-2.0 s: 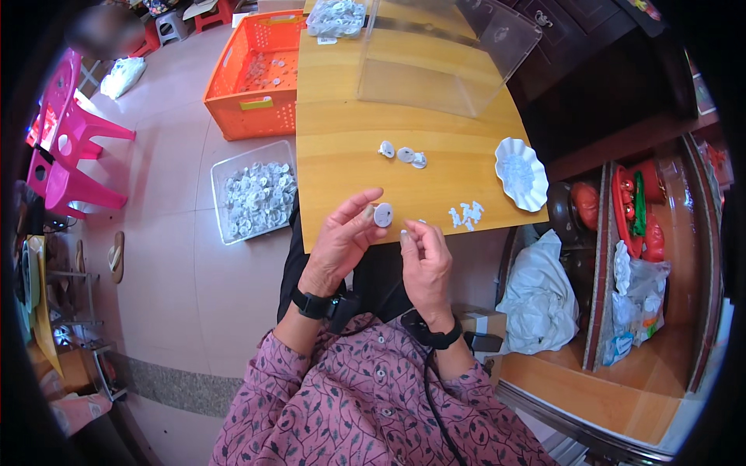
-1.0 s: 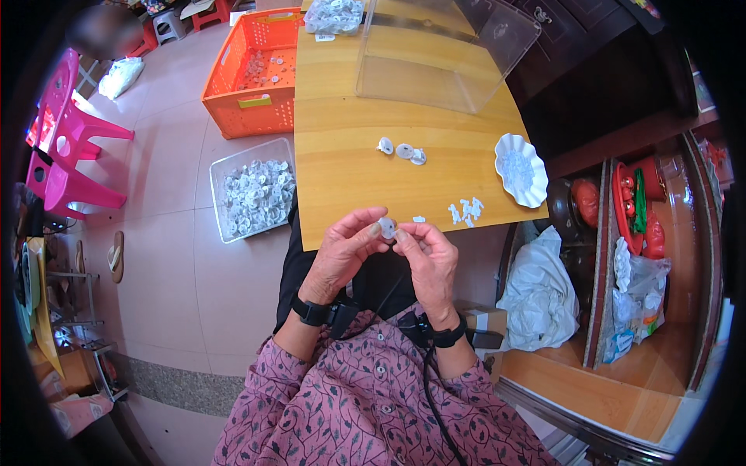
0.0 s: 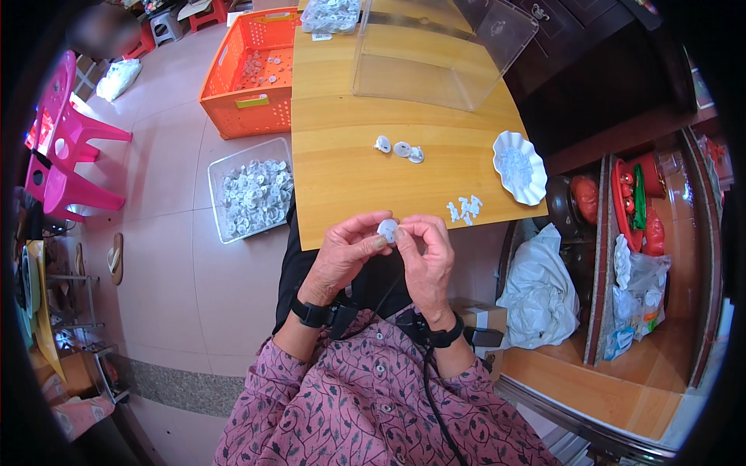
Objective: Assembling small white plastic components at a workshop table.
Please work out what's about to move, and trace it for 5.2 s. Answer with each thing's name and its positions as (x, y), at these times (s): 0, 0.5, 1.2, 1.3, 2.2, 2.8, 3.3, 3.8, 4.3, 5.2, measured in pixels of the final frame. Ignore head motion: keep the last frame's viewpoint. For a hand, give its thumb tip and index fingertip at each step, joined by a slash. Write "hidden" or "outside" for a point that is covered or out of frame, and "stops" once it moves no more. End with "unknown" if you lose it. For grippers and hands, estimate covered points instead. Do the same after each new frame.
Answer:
round white plastic disc part: (388, 231) (387, 229) (380, 229) (382, 229) (379, 232) (377, 233) (370, 235) hidden hidden hidden
round white plastic disc part: (382, 143) (382, 143) (382, 143) (382, 143) (382, 143) (382, 143) (382, 143) (382, 143) (382, 143) (381, 162)
left hand: (380, 238)/(387, 214) (381, 241)/(388, 216) (381, 242)/(386, 220) (380, 239)/(385, 218) (379, 242)/(382, 224) (374, 242)/(378, 223) (370, 244)/(373, 226) (238, 204)/(238, 197) (294, 174)/(292, 169) (382, 165)/(376, 155)
right hand: (399, 231)/(403, 230) (397, 232)/(402, 230) (393, 233)/(397, 231) (394, 232)/(398, 230) (390, 234)/(397, 234) (389, 232)/(393, 235) (382, 235)/(386, 236) (404, 242)/(406, 245) (427, 237)/(429, 235) (423, 216)/(427, 216)

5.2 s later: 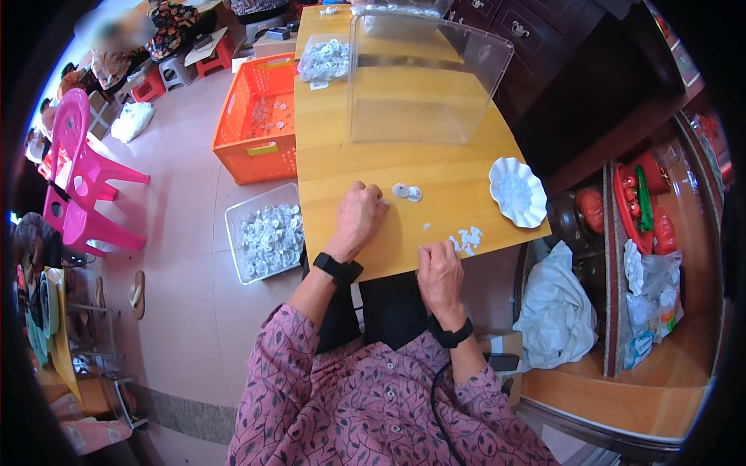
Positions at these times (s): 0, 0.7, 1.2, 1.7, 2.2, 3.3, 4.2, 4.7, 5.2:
round white plastic disc part: (382, 203) (368, 233) (373, 233) stops
small white plastic pin: hidden (427, 244) hidden hidden hidden (407, 264) (395, 254) (395, 260) (395, 266)
left hand: (384, 205)/(378, 196) (374, 235)/(371, 223) (403, 251)/(399, 249) (398, 250)/(399, 253) (392, 254)/(399, 261) (391, 256)/(399, 264) (388, 255)/(395, 261) (391, 260)/(394, 264) (381, 242)/(372, 225)
right hand: (425, 250)/(429, 249) (434, 249)/(437, 239) (412, 254)/(416, 241) (406, 254)/(404, 260) (406, 260)/(406, 263) (411, 260)/(409, 265) (418, 250)/(419, 248) (403, 264)/(405, 265) (406, 269)/(408, 272)

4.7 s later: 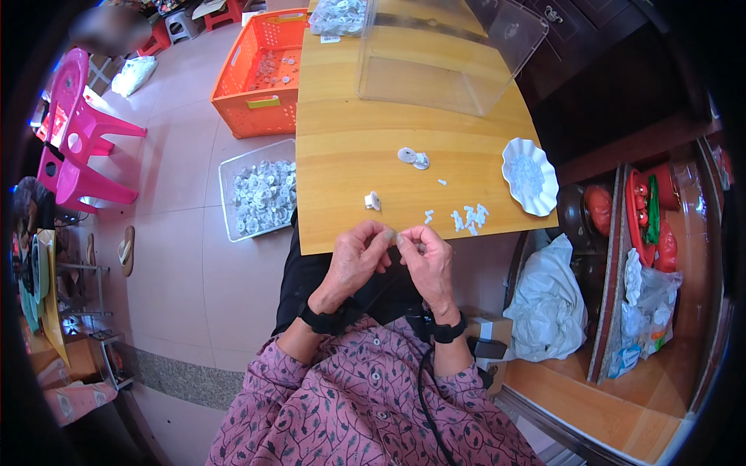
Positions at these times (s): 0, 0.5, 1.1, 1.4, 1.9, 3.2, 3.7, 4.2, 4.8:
round white plastic disc part: (373, 202) (375, 200) (380, 229) (382, 235) (380, 238) (368, 248) (366, 248) (331, 227) hidden
left hand: (388, 231)/(390, 236) (379, 210)/(371, 191) (382, 244)/(381, 213) (381, 248)/(383, 218) (377, 245)/(384, 225) (370, 254)/(377, 237) (368, 254)/(376, 237) (329, 230)/(337, 215) (288, 184)/(289, 177)
right hand: (400, 237)/(402, 238) (403, 242)/(405, 246) (399, 241)/(403, 240) (396, 242)/(402, 240) (395, 245)/(399, 242) (385, 248)/(389, 245) (382, 247)/(386, 247) (396, 244)/(398, 243) (393, 248)/(397, 236)

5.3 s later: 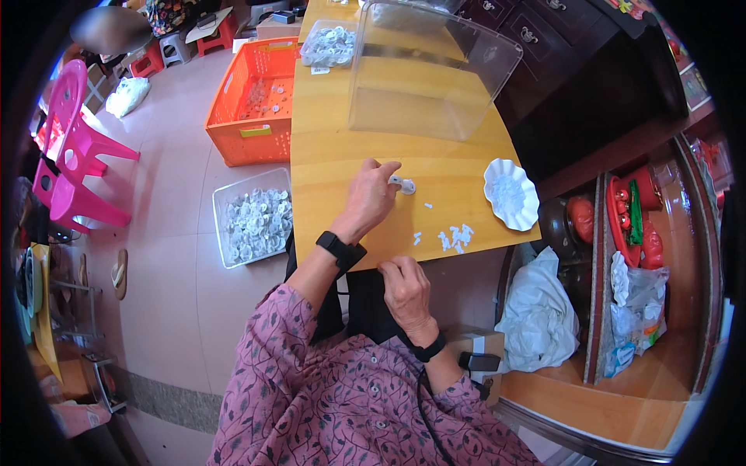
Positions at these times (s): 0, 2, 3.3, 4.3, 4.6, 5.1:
round white plastic disc part: (395, 182) (384, 258) (380, 260) (372, 264) (284, 227) hidden
left hand: (395, 183)/(395, 165) (378, 266)/(382, 243) (377, 270)/(378, 248) (367, 270)/(370, 250) (284, 230)/(283, 217) (311, 198)/(308, 191)
right hand: (388, 272)/(386, 266) (394, 265)/(397, 261) (392, 266)/(394, 262) (385, 267)/(387, 266) (397, 268)/(400, 265) (422, 255)/(422, 244)

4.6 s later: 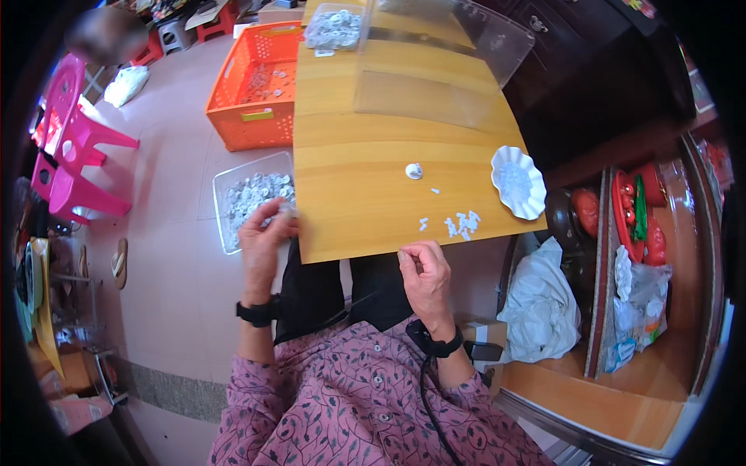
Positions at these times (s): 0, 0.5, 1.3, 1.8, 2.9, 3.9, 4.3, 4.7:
round white plastic disc part: (414, 171) (414, 171) (410, 184) (387, 221) (387, 238) (383, 240) stops
left hand: (286, 214)/(285, 201) (315, 181)/(312, 174) (406, 191)/(407, 185) (373, 216)/(386, 208) (372, 240)/(382, 226) stops
right hand: (404, 254)/(406, 251) (428, 241)/(429, 230) (421, 251)/(423, 248) (412, 249)/(413, 243) (395, 246)/(404, 233) (392, 247)/(398, 237) (390, 245)/(397, 237) (390, 247)/(392, 246)

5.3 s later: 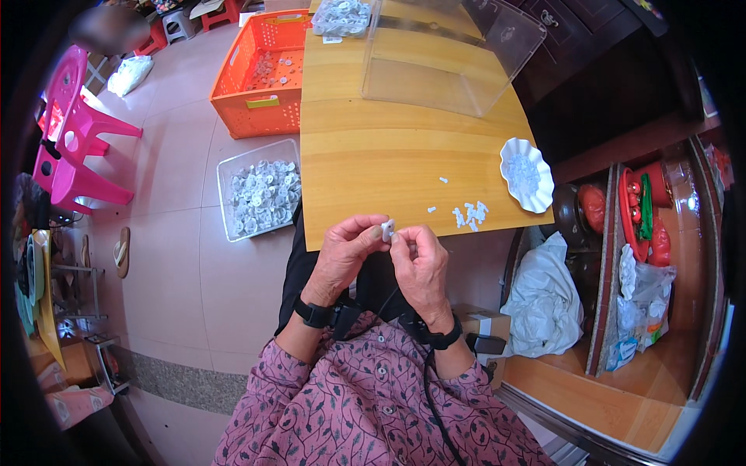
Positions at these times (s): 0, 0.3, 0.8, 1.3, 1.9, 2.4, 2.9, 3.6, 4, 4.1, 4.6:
round white plastic disc part: (387, 231) (388, 232) (389, 232) (393, 232) (387, 230) (380, 230) (333, 217) hidden hidden hidden hidden
left hand: (375, 229)/(383, 218) (377, 231)/(384, 219) (377, 230)/(385, 220) (383, 232)/(390, 222) (371, 227)/(382, 220) (366, 228)/(377, 219) (317, 216)/(330, 207) (250, 194)/(253, 192) (286, 203)/(291, 201) (287, 202)/(292, 200) (276, 186)/(282, 184)
right hand: (394, 237)/(402, 238) (394, 238)/(401, 239) (394, 238)/(401, 239) (396, 238)/(404, 239) (393, 235)/(394, 239) (385, 236)/(387, 239) (385, 237)/(389, 236) (434, 219)/(436, 212) (436, 196)/(441, 178) (431, 202)/(437, 185) (443, 220)/(443, 216)

